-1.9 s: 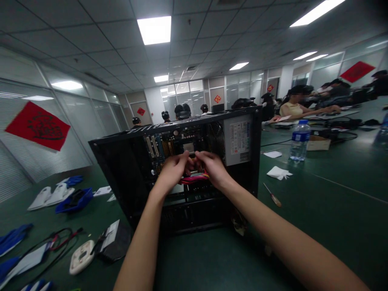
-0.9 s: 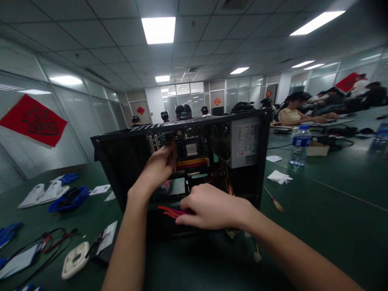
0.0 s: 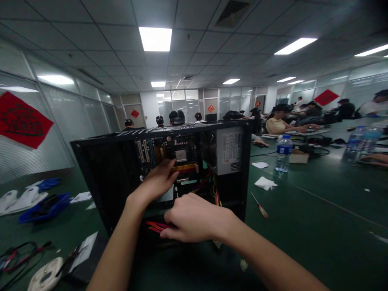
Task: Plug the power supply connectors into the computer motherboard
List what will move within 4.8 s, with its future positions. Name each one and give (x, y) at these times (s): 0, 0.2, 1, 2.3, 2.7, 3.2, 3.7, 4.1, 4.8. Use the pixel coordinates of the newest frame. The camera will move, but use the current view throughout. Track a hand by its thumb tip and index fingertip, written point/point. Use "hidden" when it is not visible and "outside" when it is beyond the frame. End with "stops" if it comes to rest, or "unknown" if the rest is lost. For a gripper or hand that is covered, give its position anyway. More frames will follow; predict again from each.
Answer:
multicolored power cable bundle with black connector: (164, 228) (164, 227) (165, 227) (184, 172) (179, 175) (186, 166) (195, 183) (197, 179) (192, 179)
left hand: (178, 172)/(177, 160) (180, 175)/(181, 164) (184, 180)/(186, 173) (152, 165)/(163, 159) (168, 168)/(176, 162) (180, 164)/(181, 157) (191, 177)/(189, 161) (188, 171)/(184, 149) (184, 168)/(183, 146)
right hand: (162, 237)/(176, 227) (163, 237)/(176, 227) (166, 237)/(177, 227) (187, 183)/(200, 196) (178, 191)/(197, 196) (183, 178)/(196, 188) (185, 171)/(191, 174) (189, 160)/(193, 166) (185, 160)/(186, 161)

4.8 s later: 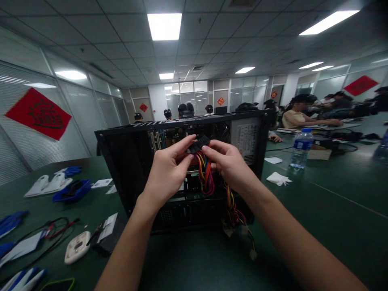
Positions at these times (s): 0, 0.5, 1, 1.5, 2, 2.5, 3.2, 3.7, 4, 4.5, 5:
multicolored power cable bundle with black connector: (206, 168) (209, 171) (215, 166) (216, 166) (214, 167) (215, 169) (200, 171) (195, 183) (194, 183) (194, 181) (191, 178)
left hand: (199, 157)/(197, 136) (201, 161)/(199, 143) (201, 159)/(206, 150) (206, 159)/(211, 147) (204, 160)/(207, 149) (205, 159)/(208, 143) (200, 158)/(199, 149) (195, 175)/(195, 177) (193, 179)/(191, 183) (191, 177)/(189, 180) (190, 177)/(189, 181)
right hand: (200, 149)/(199, 151) (201, 151)/(197, 137) (205, 152)/(203, 131) (212, 152)/(211, 127) (218, 149)/(212, 127) (217, 146)/(213, 126) (200, 152)/(201, 146) (195, 169)/(194, 164) (197, 175)/(197, 175) (195, 175)/(194, 174) (193, 175)/(194, 174)

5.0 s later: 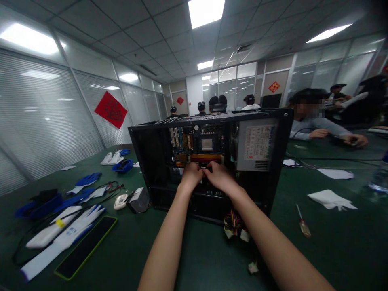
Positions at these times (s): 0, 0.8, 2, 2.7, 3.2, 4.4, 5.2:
multicolored power cable bundle with black connector: (203, 172) (206, 175) (205, 178) (203, 177) (205, 178) (206, 176) (209, 178)
left hand: (202, 171)/(202, 175) (203, 172)/(204, 178) (201, 178)/(203, 182) (199, 179)/(201, 184) (199, 179)/(202, 179) (203, 180)/(202, 180) (206, 182)/(203, 181)

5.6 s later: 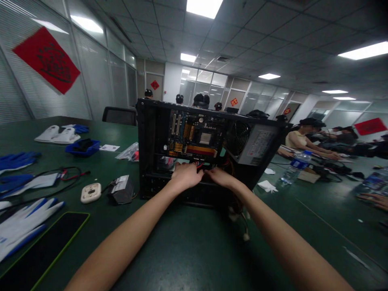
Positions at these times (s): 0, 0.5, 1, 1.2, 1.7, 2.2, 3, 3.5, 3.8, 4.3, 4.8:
right hand: (204, 170)/(207, 179) (203, 172)/(204, 181) (200, 175)/(197, 174) (200, 175)/(197, 179) (199, 175)/(197, 179) (200, 175)/(198, 181) (200, 174)/(198, 180) (200, 175)/(198, 181) (199, 177)/(203, 185) (198, 176)/(194, 178) (199, 175)/(198, 182)

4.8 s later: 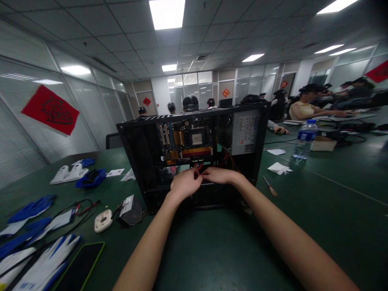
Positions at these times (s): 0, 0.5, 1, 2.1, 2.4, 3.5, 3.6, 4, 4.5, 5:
multicolored power cable bundle with black connector: (199, 171) (199, 171) (199, 171) (199, 170) (200, 171) (205, 176) (206, 177) (211, 176) (201, 157) (203, 161)
left hand: (201, 176)/(198, 178) (200, 177)/(200, 177) (201, 176)/(198, 180) (200, 176)/(197, 181) (200, 176)/(203, 176) (196, 176)/(199, 178) (197, 176)/(200, 178) (197, 176)/(202, 177) (204, 166)/(199, 154) (201, 169)/(183, 176)
right hand: (202, 177)/(203, 184) (201, 178)/(204, 185) (201, 179)/(202, 187) (200, 178)/(202, 185) (200, 178)/(202, 184) (202, 181)/(207, 185) (206, 180)/(210, 181) (210, 184)/(216, 186) (204, 144)/(197, 145) (191, 162)/(191, 161)

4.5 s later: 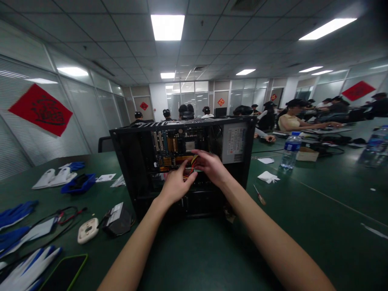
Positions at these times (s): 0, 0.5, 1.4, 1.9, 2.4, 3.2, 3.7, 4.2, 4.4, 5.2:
multicolored power cable bundle with black connector: (193, 165) (193, 170) (206, 177) (193, 169) (201, 167) (209, 173) (207, 174) (199, 177) (196, 176) (191, 179)
left hand: (195, 173)/(192, 161) (190, 178)/(174, 184) (214, 196)/(204, 196) (187, 171)/(188, 176) (193, 164)/(192, 172) (204, 163)/(205, 163) (200, 159)/(205, 159) (199, 169)/(199, 177) (192, 168)/(194, 178) (188, 174)/(187, 180)
right hand: (196, 152)/(190, 153) (181, 170)/(181, 170) (197, 171)/(211, 190) (191, 164)/(197, 178) (190, 169)/(192, 176) (197, 163)/(209, 179) (196, 174)/(198, 178) (192, 158)/(198, 169) (195, 156)/(198, 168) (191, 167)/(194, 175)

